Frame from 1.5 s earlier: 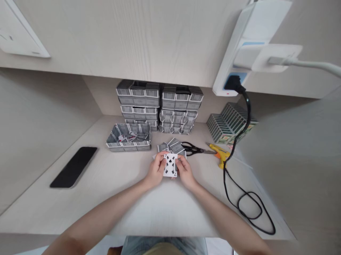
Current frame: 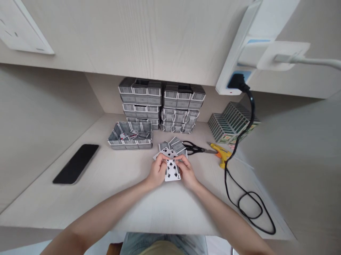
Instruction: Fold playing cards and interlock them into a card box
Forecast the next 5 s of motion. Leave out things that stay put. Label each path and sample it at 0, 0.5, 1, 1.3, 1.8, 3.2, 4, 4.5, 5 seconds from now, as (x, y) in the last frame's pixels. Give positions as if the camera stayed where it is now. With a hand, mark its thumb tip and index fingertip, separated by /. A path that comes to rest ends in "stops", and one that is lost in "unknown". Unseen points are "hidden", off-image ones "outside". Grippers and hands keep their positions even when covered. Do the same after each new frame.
seven of spades folded with a backing card: (172, 171) (171, 173) (171, 178) (171, 178) (171, 175) (172, 160) (171, 164) stops
left hand: (166, 162)/(168, 163) (165, 164)/(168, 167) (167, 167)/(170, 171) (168, 167)/(171, 169) (171, 164)/(166, 170) (170, 161)/(166, 164) (166, 157)/(167, 162) (168, 158)/(171, 157) (167, 160)/(171, 161)
right hand: (176, 163)/(175, 161) (176, 165)/(177, 164) (174, 167)/(179, 181) (174, 165)/(170, 175) (174, 164)/(173, 172) (179, 159)/(179, 162) (175, 159)/(173, 160) (176, 159)/(175, 156) (177, 159)/(176, 159)

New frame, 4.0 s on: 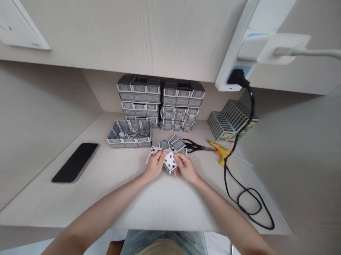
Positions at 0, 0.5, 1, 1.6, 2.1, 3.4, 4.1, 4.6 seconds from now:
seven of spades folded with a backing card: (170, 162) (171, 159) (170, 161) (171, 161) (171, 162) (173, 173) (172, 164) (172, 166)
left hand: (166, 155)/(167, 160) (168, 156)/(171, 155) (167, 157)/(170, 159) (165, 157)/(167, 158) (166, 158)/(169, 158) (169, 166)/(173, 168) (168, 159)/(171, 158) (171, 160)/(174, 159)
right hand: (175, 157)/(172, 158) (176, 157)/(174, 154) (176, 157)/(176, 157) (176, 158)/(175, 155) (176, 158)/(176, 156) (173, 161)/(166, 170) (176, 157)/(169, 160) (174, 160)/(168, 163)

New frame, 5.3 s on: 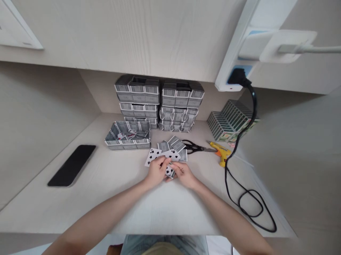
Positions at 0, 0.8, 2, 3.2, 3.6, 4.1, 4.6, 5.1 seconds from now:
seven of spades folded with a backing card: (170, 171) (170, 172) (170, 170) (170, 163) (170, 165) (171, 171) (170, 160) (176, 160)
left hand: (169, 160)/(166, 168) (169, 161)/(166, 168) (168, 164)/(165, 172) (168, 160)/(169, 155) (164, 159)/(170, 155) (167, 163)/(175, 161) (160, 154)/(160, 153) (170, 167)/(169, 164)
right hand: (170, 165)/(166, 168) (171, 164)/(173, 174) (172, 164)/(176, 169) (172, 164)/(173, 166) (175, 165)/(170, 167) (171, 170)/(168, 165) (178, 158)/(171, 157) (180, 158)/(179, 153)

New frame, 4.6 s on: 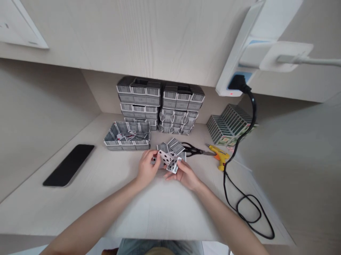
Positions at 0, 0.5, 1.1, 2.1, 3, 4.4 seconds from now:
seven of spades folded with a backing card: (169, 162) (175, 163) (172, 167) (172, 169) (171, 168) (178, 167)
left hand: (159, 156)/(159, 155) (169, 169)/(167, 167) (167, 174)/(166, 172) (168, 176)/(166, 176) (172, 176)/(171, 169) (173, 176)/(172, 170)
right hand: (178, 161)/(171, 160) (179, 161)/(178, 155) (173, 166)/(172, 159) (172, 166)/(170, 164) (170, 167)/(169, 164) (173, 171)/(174, 160)

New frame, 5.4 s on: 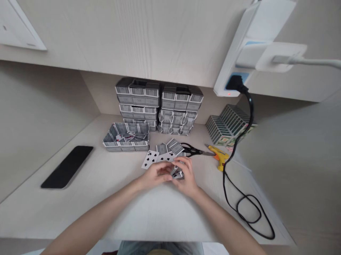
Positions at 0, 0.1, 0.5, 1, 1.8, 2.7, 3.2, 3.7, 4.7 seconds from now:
seven of spades folded with a backing card: (176, 172) (176, 172) (171, 161) (170, 162) (171, 163) (172, 164) (170, 166) (171, 165) (178, 148)
left hand: (173, 180)/(176, 167) (174, 182)/(175, 165) (169, 169)/(169, 154) (167, 168)/(170, 155) (167, 169)/(171, 156) (170, 172)/(174, 159) (169, 166)/(170, 160) (165, 160)/(163, 165) (165, 167)/(168, 163)
right hand: (171, 176)/(172, 163) (169, 176)/(173, 160) (181, 158)/(178, 156) (174, 163)/(174, 161) (177, 160)/(175, 164) (174, 165)/(173, 166) (173, 167)/(172, 167) (176, 165)/(176, 169) (187, 152)/(181, 159)

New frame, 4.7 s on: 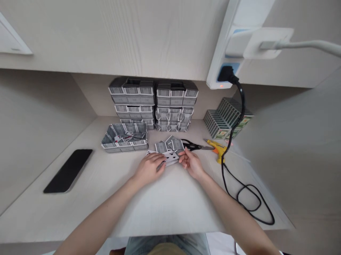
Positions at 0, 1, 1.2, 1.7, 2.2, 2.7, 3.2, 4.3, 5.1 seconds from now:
clubs playing card: (152, 154) (154, 156) (162, 163) (166, 163) (165, 165) (159, 158) (161, 156) (164, 161) (162, 160)
left hand: (164, 164)/(168, 160) (163, 163)/(165, 163) (160, 160)/(163, 158) (158, 168)/(165, 150) (150, 161)/(159, 147) (165, 168)/(174, 160) (164, 168)/(173, 169) (164, 156)/(163, 156) (165, 157)/(163, 163)
right hand: (186, 147)/(180, 155) (178, 153)/(180, 159) (179, 151)/(180, 160) (181, 154)/(181, 158) (177, 156)/(178, 158) (175, 159)/(172, 162) (178, 155)/(177, 160) (175, 157)/(173, 158) (174, 158)/(173, 160)

